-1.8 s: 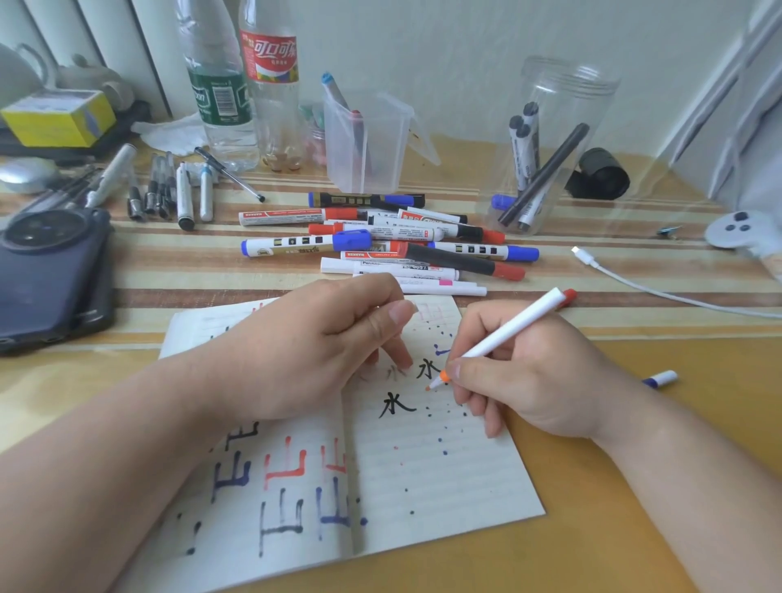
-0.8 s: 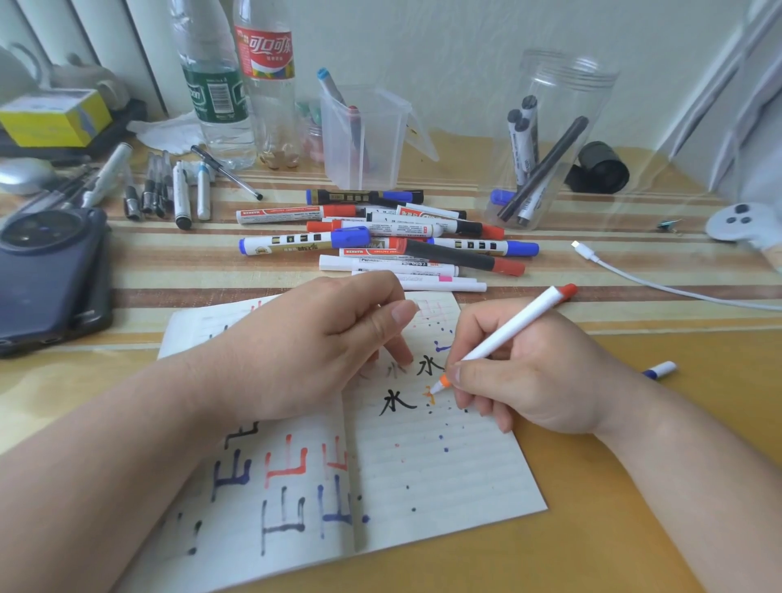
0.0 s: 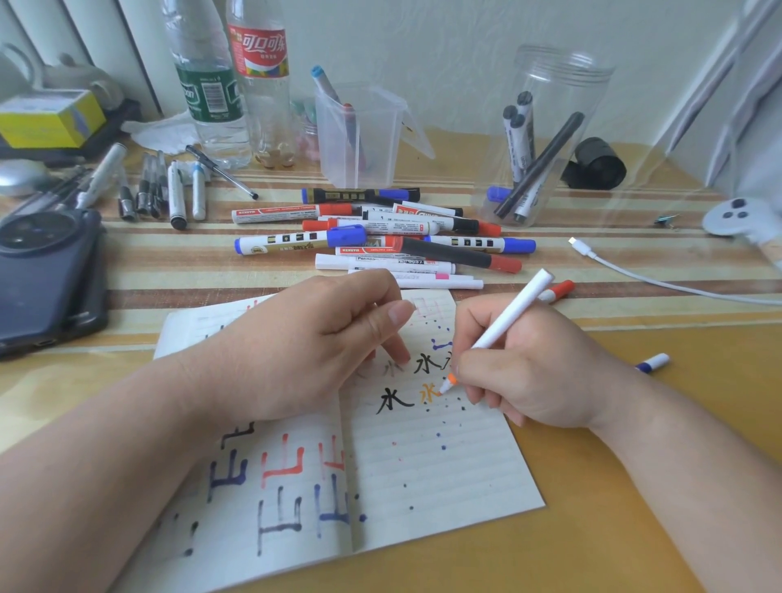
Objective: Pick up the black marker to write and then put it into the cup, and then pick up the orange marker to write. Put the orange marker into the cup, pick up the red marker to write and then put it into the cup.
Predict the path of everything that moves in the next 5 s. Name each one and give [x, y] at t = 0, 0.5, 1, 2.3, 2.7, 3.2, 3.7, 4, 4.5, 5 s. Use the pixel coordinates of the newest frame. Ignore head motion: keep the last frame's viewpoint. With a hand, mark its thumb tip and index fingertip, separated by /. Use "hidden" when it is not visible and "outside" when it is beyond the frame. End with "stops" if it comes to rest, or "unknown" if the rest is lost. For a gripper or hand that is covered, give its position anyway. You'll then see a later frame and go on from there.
slim white marker with orange band: [496, 330] [537, 286] [538, 285] [473, 274] [456, 258] outside [569, 84] [547, 141] stops
white whiteboard marker with red cap: [553, 293] [553, 293] [553, 293] [553, 293] [553, 293] [553, 293] [553, 293] [523, 303] [499, 212] [472, 250]
left hand: [408, 302]/[400, 338] [421, 328]/[414, 328] [425, 318]/[414, 324] [420, 305]/[393, 341] [401, 279]/[398, 301] [403, 288]/[397, 307] [401, 288]/[396, 304] [403, 290]/[398, 304] [445, 316]/[434, 279] [424, 291]/[413, 310]
right hand: [454, 365]/[470, 369] [477, 309]/[492, 311] [480, 303]/[490, 302] [483, 269]/[472, 274] [468, 247]/[463, 244] outside [535, 135]/[515, 126] [556, 299]/[506, 291] [472, 259]/[482, 250] [424, 273]/[427, 279]

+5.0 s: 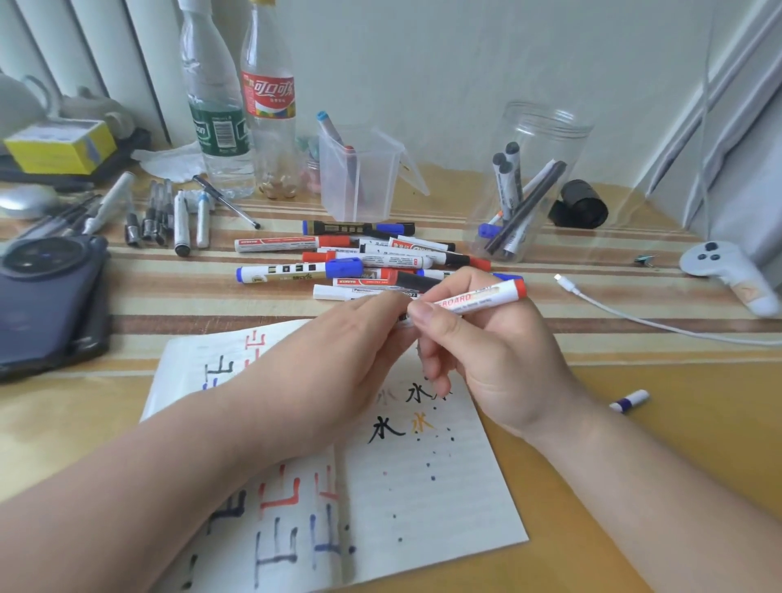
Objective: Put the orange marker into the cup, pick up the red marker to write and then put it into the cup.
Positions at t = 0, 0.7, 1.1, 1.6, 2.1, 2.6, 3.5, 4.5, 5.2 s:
white whiteboard marker with red cap: [459, 304] hidden [548, 373] [538, 372] [529, 385] [534, 382] [541, 370] [518, 385] [492, 374]
left hand: [417, 328]/[406, 344] [431, 332]/[436, 284] [401, 305]/[434, 277] [403, 299]/[435, 283] [434, 339]/[454, 316] [422, 335]/[438, 311] [379, 366]/[435, 317] [426, 380]/[480, 291] [434, 325]/[415, 344]
right hand: [417, 311]/[420, 316] [490, 291]/[501, 301] [488, 386]/[476, 386] [463, 389]/[476, 394] [467, 412]/[475, 411] [463, 400]/[470, 403] [485, 392]/[496, 395] [480, 367]/[470, 354] [493, 333]/[493, 343]

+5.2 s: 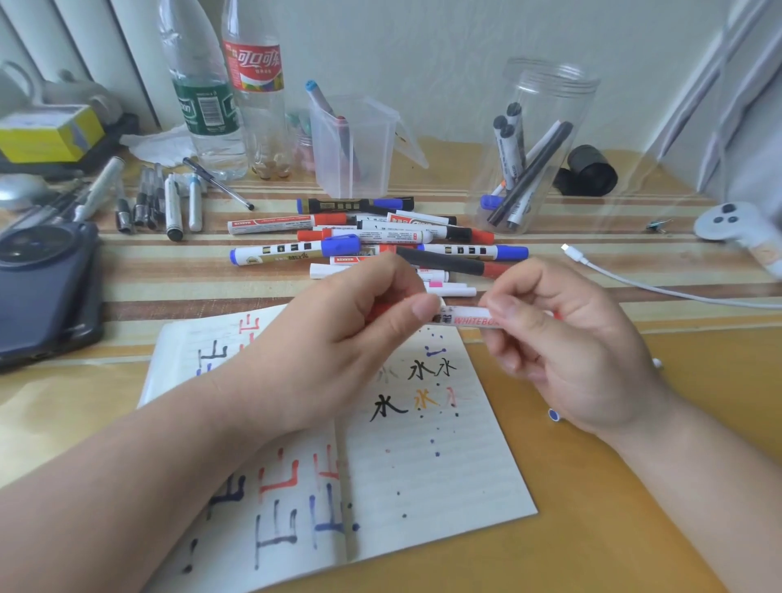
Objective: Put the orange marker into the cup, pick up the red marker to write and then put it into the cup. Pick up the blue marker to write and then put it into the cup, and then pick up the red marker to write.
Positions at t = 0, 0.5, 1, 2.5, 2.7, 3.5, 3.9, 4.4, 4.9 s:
white whiteboard marker with red cap: [477, 318] [456, 320] [459, 262] hidden hidden hidden hidden hidden hidden
slim white marker with blue band: [558, 415] [558, 415] [558, 415] [569, 396] [447, 304] [407, 237] [411, 225] [405, 380] [407, 375]
left hand: [432, 296]/[414, 317] [418, 278]/[391, 318] [403, 290]/[405, 280] [397, 295]/[392, 310] [388, 276]/[386, 295] [373, 269]/[374, 296] [380, 253]/[390, 274] [323, 286]/[350, 261] [368, 304]/[357, 274]
right hand: [496, 303]/[496, 313] [483, 308]/[495, 328] [488, 267]/[471, 242] [596, 386]/[577, 386] [449, 319]/[463, 307] [398, 242]/[383, 256] [407, 221]/[395, 246] [356, 407]/[371, 419] [370, 406]/[388, 409]

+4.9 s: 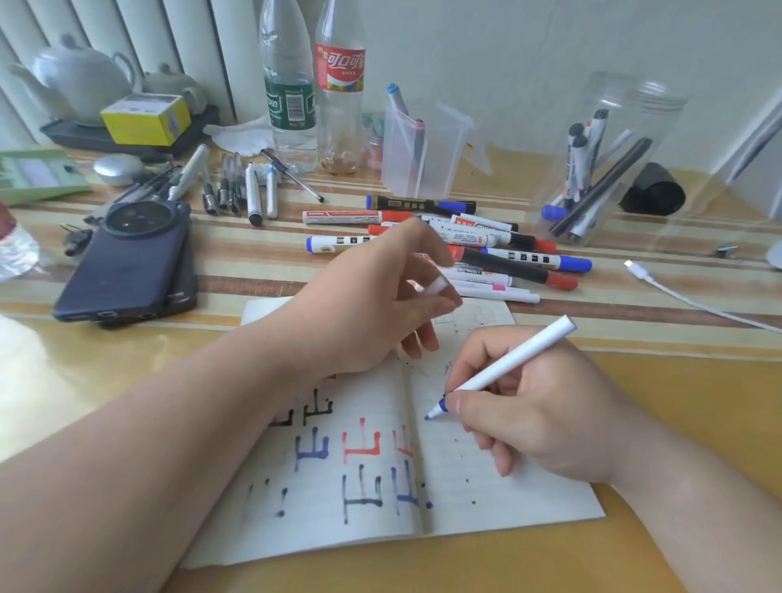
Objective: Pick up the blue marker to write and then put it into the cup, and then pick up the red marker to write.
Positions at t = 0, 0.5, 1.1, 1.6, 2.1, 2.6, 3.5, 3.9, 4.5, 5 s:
slim white marker with blue band: [502, 366] [501, 374] [496, 377] [504, 369] [505, 364] [570, 305] [534, 282] [520, 278] [504, 277] [480, 290]
left hand: [446, 299]/[442, 269] [466, 323]/[460, 328] [468, 327]/[469, 326] [464, 335]/[467, 331] [462, 339]/[465, 331] [456, 337]/[457, 327] [467, 319]/[466, 320] [468, 329]/[466, 329] [484, 338]/[473, 341] [469, 349]/[455, 346]
right hand: [446, 394]/[466, 399] [447, 406]/[466, 408] [445, 403]/[462, 409] [458, 401]/[471, 407] [467, 406]/[479, 406] [506, 322]/[512, 326] [508, 293]/[492, 290] [490, 293]/[485, 301] [475, 296]/[480, 310] [461, 316]/[471, 338]

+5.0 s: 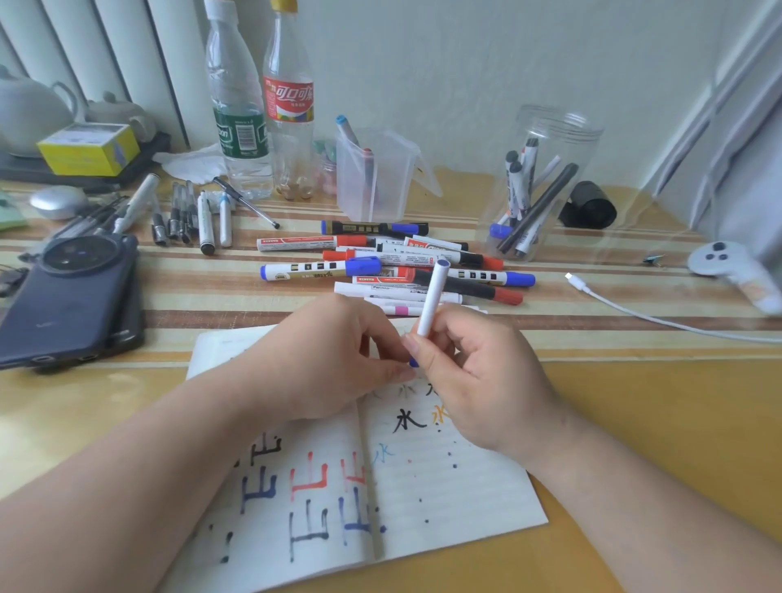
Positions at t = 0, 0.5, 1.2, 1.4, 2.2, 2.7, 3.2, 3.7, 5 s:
slim white marker with blue band: [429, 309] [444, 284] [587, 60] [540, 153] hidden hidden hidden hidden hidden
black marker with red cap: [462, 286] [462, 286] [462, 286] [462, 286] [454, 275] [444, 279] [444, 257] [531, 260] [483, 402]
left hand: [419, 368]/[406, 366] [423, 336]/[408, 346] [419, 313]/[414, 303] [419, 311]/[415, 303] [405, 304]/[393, 323] [412, 302]/[398, 320] [415, 290]/[412, 297] [389, 266]/[403, 292] [392, 347]/[418, 325]
right hand: [409, 337]/[420, 358] [422, 294]/[433, 282] [583, 52]/[572, 63] [566, 89]/[587, 70] [462, 285]/[457, 279] [405, 287]/[414, 293] [418, 250]/[421, 270] [493, 219]/[526, 254] [434, 433]/[443, 431]

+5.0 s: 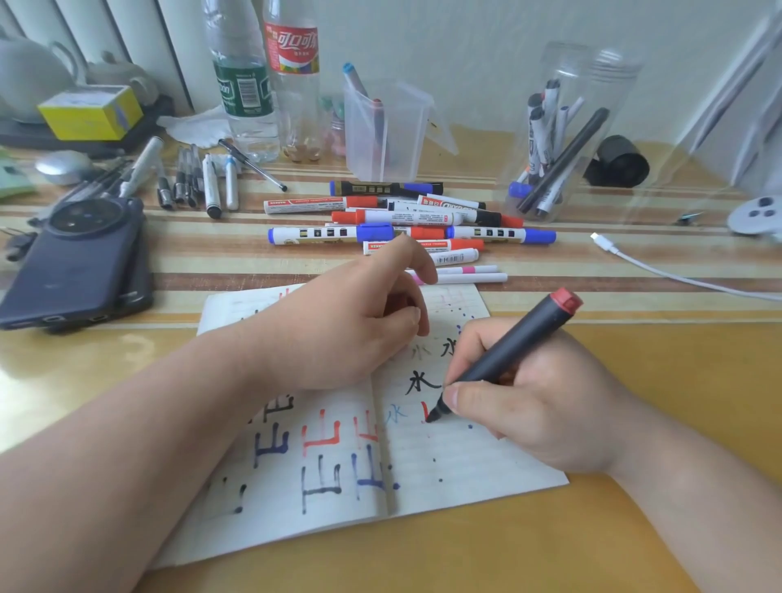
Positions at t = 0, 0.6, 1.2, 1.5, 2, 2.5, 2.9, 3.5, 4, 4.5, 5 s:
black marker with red cap: [505, 355] [504, 350] [514, 340] [510, 346] [569, 288] [546, 299] [526, 294] [529, 258] [541, 86] [607, 39] [592, 85]
left hand: [405, 307]/[433, 283] [415, 318]/[434, 283] [430, 322]/[446, 284] [429, 335]/[440, 309] [433, 339]/[445, 312] [448, 338]/[454, 324] [456, 334]/[451, 330] [462, 303]/[452, 314] [448, 268]/[441, 201] [443, 277]/[446, 242] [385, 266]/[411, 259]
right hand: [450, 393]/[460, 391] [443, 388]/[452, 387] [455, 377]/[468, 379] [452, 384]/[461, 383] [501, 314]/[504, 320] [482, 320]/[490, 314] [467, 314]/[467, 307] [473, 276]/[477, 287] [551, 60]/outside outside [469, 252]/[449, 248]

